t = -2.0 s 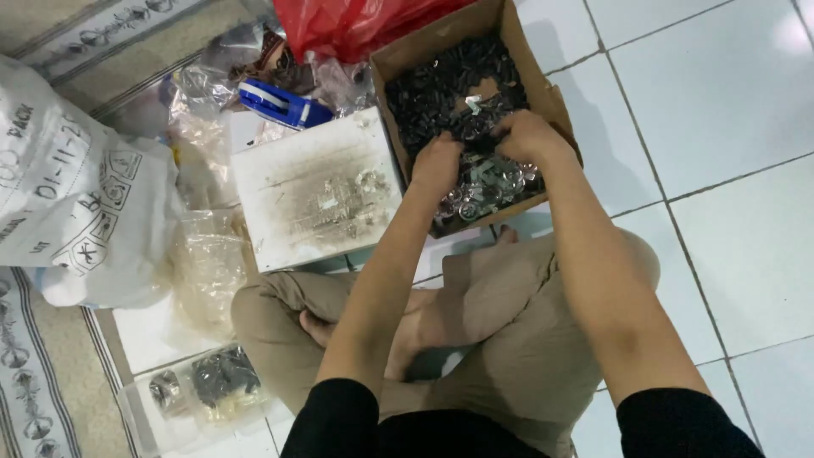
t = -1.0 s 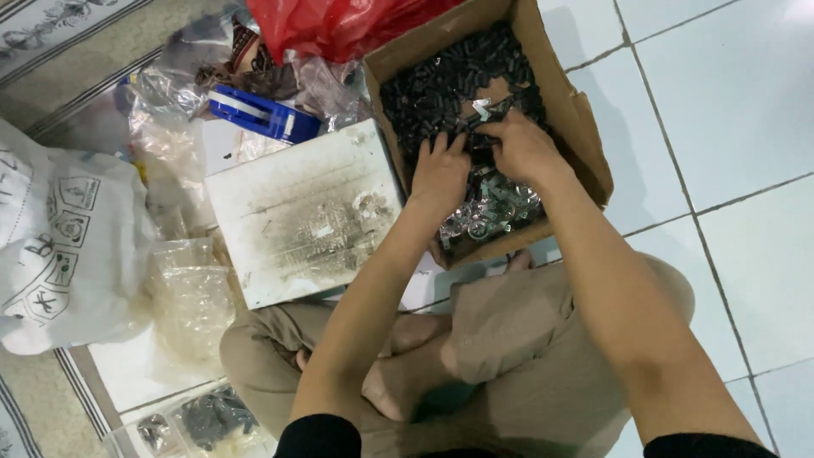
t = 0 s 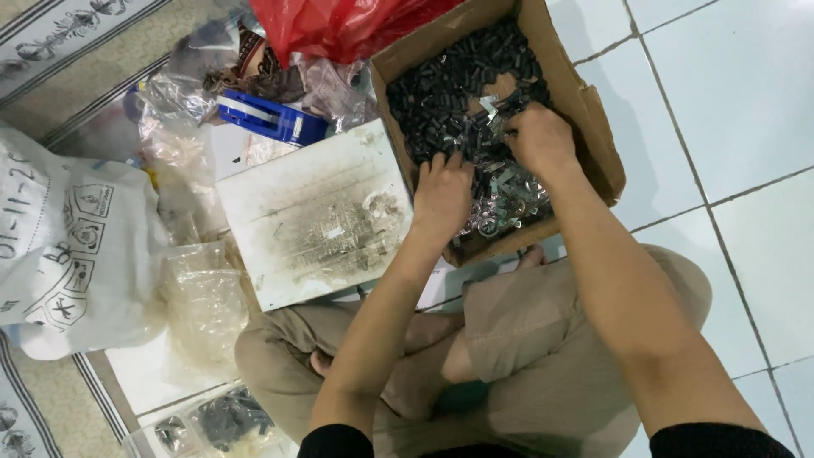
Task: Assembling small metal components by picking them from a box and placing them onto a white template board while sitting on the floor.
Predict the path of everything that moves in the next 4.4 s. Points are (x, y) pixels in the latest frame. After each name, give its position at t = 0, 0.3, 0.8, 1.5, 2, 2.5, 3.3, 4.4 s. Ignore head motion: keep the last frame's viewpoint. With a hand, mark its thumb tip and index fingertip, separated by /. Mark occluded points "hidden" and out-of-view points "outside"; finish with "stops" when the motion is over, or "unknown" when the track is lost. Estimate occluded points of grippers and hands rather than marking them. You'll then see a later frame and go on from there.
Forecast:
small black component with metal tip: hidden hidden (463, 170) (398, 222) (399, 232) (397, 221) (367, 152) (394, 160)
left hand: (459, 184)/(465, 175) (461, 182)/(469, 171) (463, 189)/(462, 173) (392, 246)/(389, 231) (391, 251)/(389, 238) (397, 240)/(394, 226) (377, 203)/(350, 170) (493, 219)/(493, 204)
right hand: (513, 139)/(508, 131) (510, 138)/(508, 131) (499, 120)/(500, 116) (406, 238)/(403, 233) (410, 248)/(407, 245) (406, 238)/(405, 231) (358, 167)/(352, 160) (589, 188)/(593, 164)

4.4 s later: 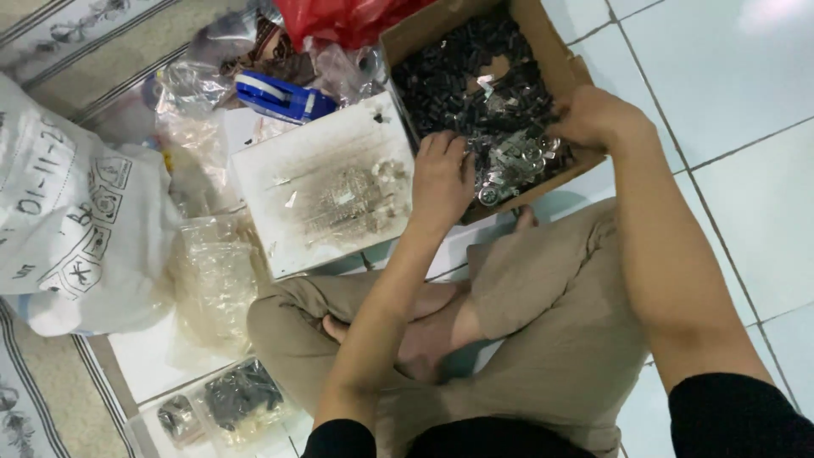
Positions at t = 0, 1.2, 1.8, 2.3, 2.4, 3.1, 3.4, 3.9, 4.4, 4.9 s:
left hand: (468, 158)/(466, 142) (468, 121)/(475, 119) (481, 131)/(481, 119) (482, 127)/(474, 113) (480, 127)/(478, 118) (490, 119)/(495, 107) (400, 184)/(400, 172) (375, 189)/(378, 178) (383, 183)/(382, 172) (388, 185)/(385, 175)
right hand: (555, 136)/(558, 117) (499, 119)/(494, 125) (479, 118)/(485, 115) (482, 123)/(483, 119) (483, 119)/(486, 120) (504, 100)/(496, 99) (489, 112)/(487, 110) (404, 173)/(396, 166) (400, 178)/(395, 176) (402, 181)/(399, 182)

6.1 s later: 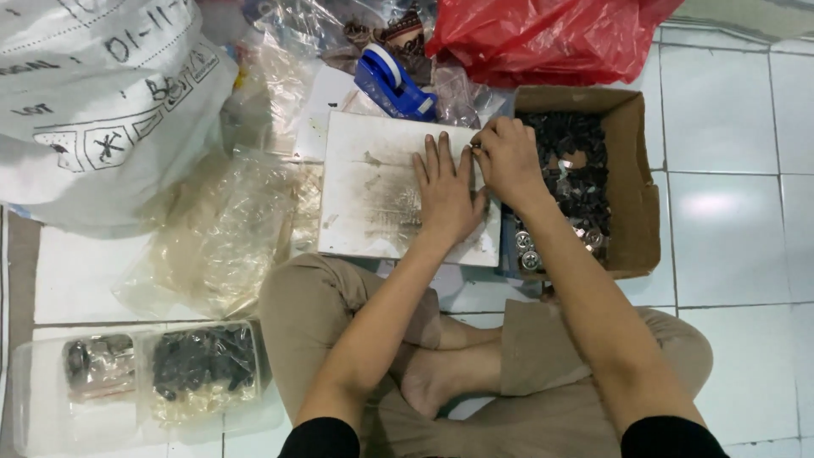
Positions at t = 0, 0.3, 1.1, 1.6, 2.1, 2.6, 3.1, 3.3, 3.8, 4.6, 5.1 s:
left hand: (485, 191)/(466, 148) (481, 190)/(464, 145) (522, 210)/(534, 196) (543, 176)/(544, 178) (537, 175)/(532, 176) (566, 171)/(566, 166) (554, 186)/(557, 182) (556, 182)/(570, 181) (561, 182)/(561, 177) (570, 185)/(571, 181) (569, 191)/(555, 193)
right hand: (475, 150)/(476, 145) (473, 152)/(472, 143) (572, 257)/(579, 252) (573, 216)/(565, 208) (573, 210)/(570, 205) (571, 211)/(568, 208) (578, 211)/(572, 199) (584, 209)/(574, 198) (576, 211)/(572, 204) (584, 208)/(581, 199) (581, 200)/(576, 202)

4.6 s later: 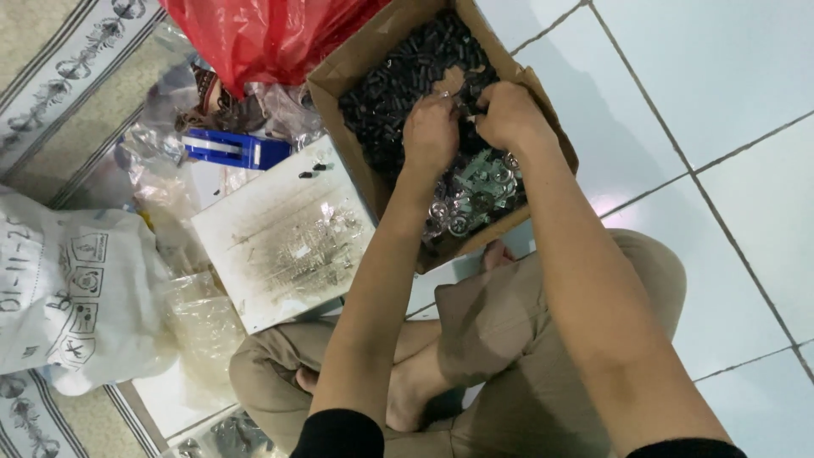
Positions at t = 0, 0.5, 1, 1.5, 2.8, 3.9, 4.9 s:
small black component with metal tip: hidden hidden (435, 119) (351, 219) (363, 215) (321, 189) (299, 167)
left hand: (452, 113)/(454, 105) (458, 118)/(453, 125) (438, 133)/(435, 124) (340, 236)/(340, 218) (352, 233)/(349, 219) (304, 231)/(287, 204) (331, 209)/(307, 180)
right hand: (487, 124)/(485, 110) (477, 118)/(480, 118) (470, 110)/(476, 110) (405, 177)/(401, 175) (363, 224)/(361, 226) (316, 206)/(315, 197) (298, 180)/(283, 175)

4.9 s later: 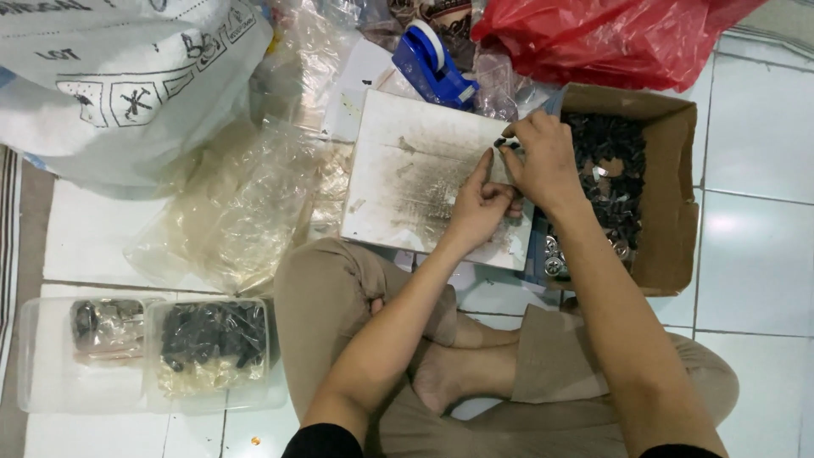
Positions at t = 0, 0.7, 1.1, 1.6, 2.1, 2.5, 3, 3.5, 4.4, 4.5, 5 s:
small black component with metal tip: hidden hidden hidden hidden hidden hidden (616, 209) (517, 221) (531, 224) (531, 225) (536, 209)
left hand: (507, 194)/(489, 156) (555, 235)/(547, 243) (578, 233)/(581, 224) (595, 205)/(591, 203) (601, 214)/(608, 212) (605, 219)/(603, 215) (624, 211)/(621, 211) (517, 223)/(521, 217) (525, 225)/(530, 216) (529, 229)/(533, 219) (527, 212)/(535, 203)
right hand: (504, 151)/(506, 139) (632, 263)/(638, 258) (620, 237)/(611, 227) (635, 235)/(626, 223) (623, 222)/(618, 219) (615, 219)/(606, 221) (623, 217)/(614, 218) (591, 224)/(584, 221) (541, 230)/(537, 228) (538, 235)/(534, 233) (539, 217)/(539, 204)

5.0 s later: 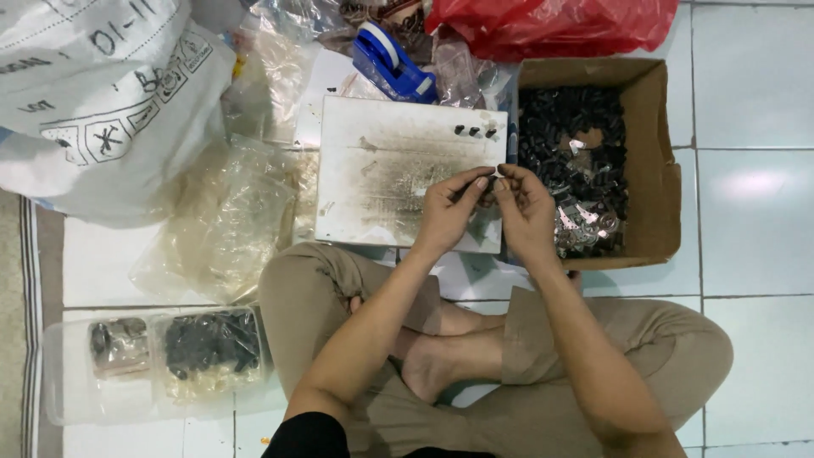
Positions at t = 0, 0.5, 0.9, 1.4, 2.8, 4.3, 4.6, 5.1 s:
small black component with metal tip: (493, 177) (455, 124) (452, 124) (451, 134) stops
left hand: (483, 181)/(491, 171) (451, 164)/(439, 128) (458, 164)/(447, 127) (454, 167)/(438, 132) (551, 192)/(559, 184) (544, 208)/(541, 203) stops
right hand: (497, 185)/(496, 172) (456, 128)/(458, 122) (457, 129)/(460, 120) (460, 131)/(464, 114) (599, 211)/(591, 200) (579, 189)/(575, 183) stops

